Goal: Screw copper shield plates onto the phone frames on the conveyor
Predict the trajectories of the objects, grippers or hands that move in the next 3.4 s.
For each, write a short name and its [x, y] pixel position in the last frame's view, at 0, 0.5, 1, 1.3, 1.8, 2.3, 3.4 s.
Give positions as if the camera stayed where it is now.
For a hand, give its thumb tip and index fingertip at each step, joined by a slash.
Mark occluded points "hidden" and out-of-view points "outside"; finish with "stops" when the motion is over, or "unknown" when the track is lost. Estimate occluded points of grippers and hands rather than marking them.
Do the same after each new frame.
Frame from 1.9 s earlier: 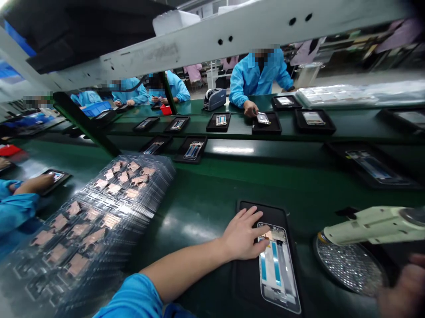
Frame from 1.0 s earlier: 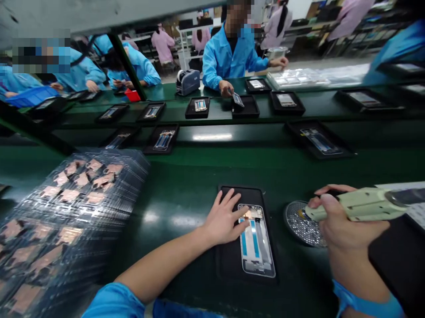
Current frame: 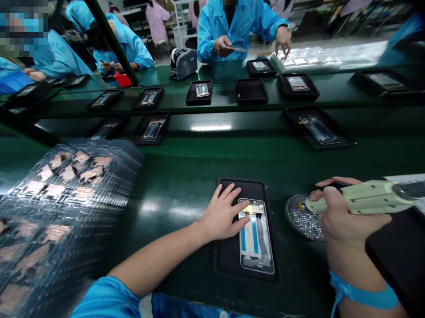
pale green electric screwdriver: [362, 198] [364, 202] [317, 206] [289, 208] [287, 210] [286, 209] hidden
black tray with phone frame: [246, 230] [246, 230] [246, 230] [246, 230] [246, 230] [246, 230] [207, 135]
left hand: [249, 219]/[249, 203] [254, 223]/[255, 207] [260, 235]/[264, 219] [262, 237]/[265, 219] [262, 237]/[265, 219] [262, 237]/[266, 219] [208, 159]/[212, 153]
right hand: [321, 185]/[329, 183] [331, 189]/[341, 187] unknown

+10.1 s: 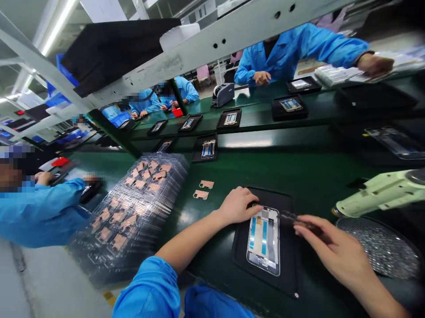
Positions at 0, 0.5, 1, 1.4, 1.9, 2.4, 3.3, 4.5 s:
pale green electric screwdriver: [385, 193] [385, 193] [385, 193] [385, 193] [385, 193] [385, 193] [385, 193] [395, 194]
copper shield plate: [296, 220] [290, 213] [287, 208] [265, 212] [261, 216] [263, 216] [259, 215] [286, 219]
left hand: [262, 208]/[258, 202] [274, 231]/[275, 223] [275, 222]/[275, 221] [270, 239]/[274, 240] [272, 246]/[275, 244] [274, 249]/[277, 232] [276, 253]/[275, 229] [283, 237]/[277, 213]
right hand: [299, 229]/[295, 221] [302, 220]/[301, 218] [295, 215]/[299, 212] [275, 212]/[274, 212] [274, 217]/[267, 215] [275, 220]/[264, 211] [275, 226]/[258, 214] [341, 198]/[379, 182]

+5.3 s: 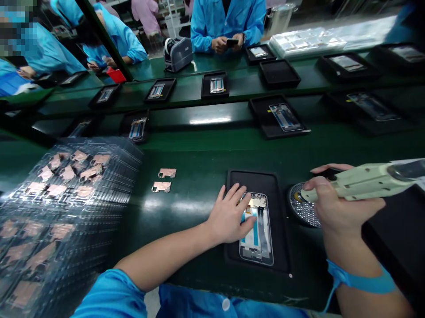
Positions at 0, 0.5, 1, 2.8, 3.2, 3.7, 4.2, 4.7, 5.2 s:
pale green electric screwdriver: [359, 183] [356, 182] [311, 197] [328, 192] [311, 187] [298, 187] [301, 188] [313, 183] [317, 177]
black tray with phone frame: [258, 223] [258, 223] [258, 223] [214, 162] [182, 127] stops
black tray with phone frame: [280, 117] [280, 117] [280, 117] [280, 117] [280, 117] [284, 111] [251, 202] [249, 227] [244, 224]
copper shield plate: [258, 201] [258, 201] [258, 201] [211, 152] hidden hidden hidden hidden hidden
left hand: [256, 219]/[251, 196] [256, 220]/[251, 196] [266, 231]/[265, 206] [213, 192]/[210, 174] [225, 154]/[225, 145] [240, 137]/[237, 134] [214, 233]/[213, 229] [241, 249]/[240, 221] [236, 213]/[232, 195]
right hand: [312, 175]/[321, 171] [309, 176]/[316, 174] [274, 187]/[290, 177] [299, 188]/[302, 181] [307, 187]/[303, 178] [309, 188]/[297, 178] [302, 193]/[296, 181] [299, 187]/[294, 185] [298, 191]/[290, 191]

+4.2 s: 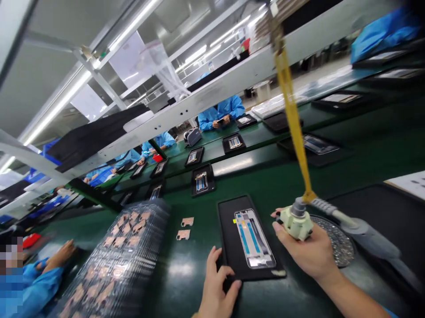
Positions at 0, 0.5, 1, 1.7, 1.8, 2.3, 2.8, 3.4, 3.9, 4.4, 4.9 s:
pale green electric screwdriver: [295, 222] [301, 217] [300, 211] [296, 208] [295, 207] stops
black tray with phone frame: [247, 238] [255, 264] stops
copper shield plate: [183, 234] [183, 234] [183, 234] [183, 234] [184, 235] [187, 240] [214, 236] [262, 229] [253, 224] stops
left hand: [234, 284]/[233, 279] [260, 302]/[254, 266] [246, 255]/[241, 236] [208, 229]/[207, 222] [194, 231]/[190, 226] [192, 242]/[191, 240] unknown
right hand: [274, 223]/[277, 215] [278, 219]/[286, 219] [281, 223]/[282, 225] unknown

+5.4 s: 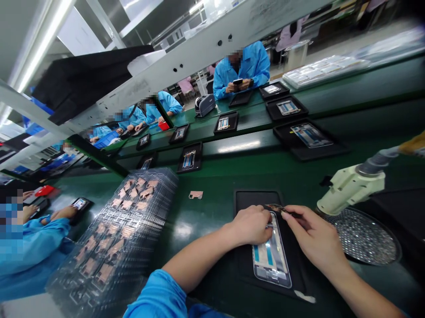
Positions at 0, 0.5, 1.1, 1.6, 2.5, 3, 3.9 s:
copper shield plate: [274, 208] [275, 209] [253, 218] [254, 222] stops
left hand: [271, 229]/[269, 224] [272, 230]/[270, 228] [274, 257]/[276, 254] [274, 257]/[277, 256] [276, 256]/[277, 254] stops
right hand: [284, 213]/[282, 209] [286, 213]/[283, 209] [268, 220]/[262, 218] [267, 226]/[263, 225] [266, 227]/[263, 227] [266, 227]/[263, 228] [269, 225]/[265, 223]

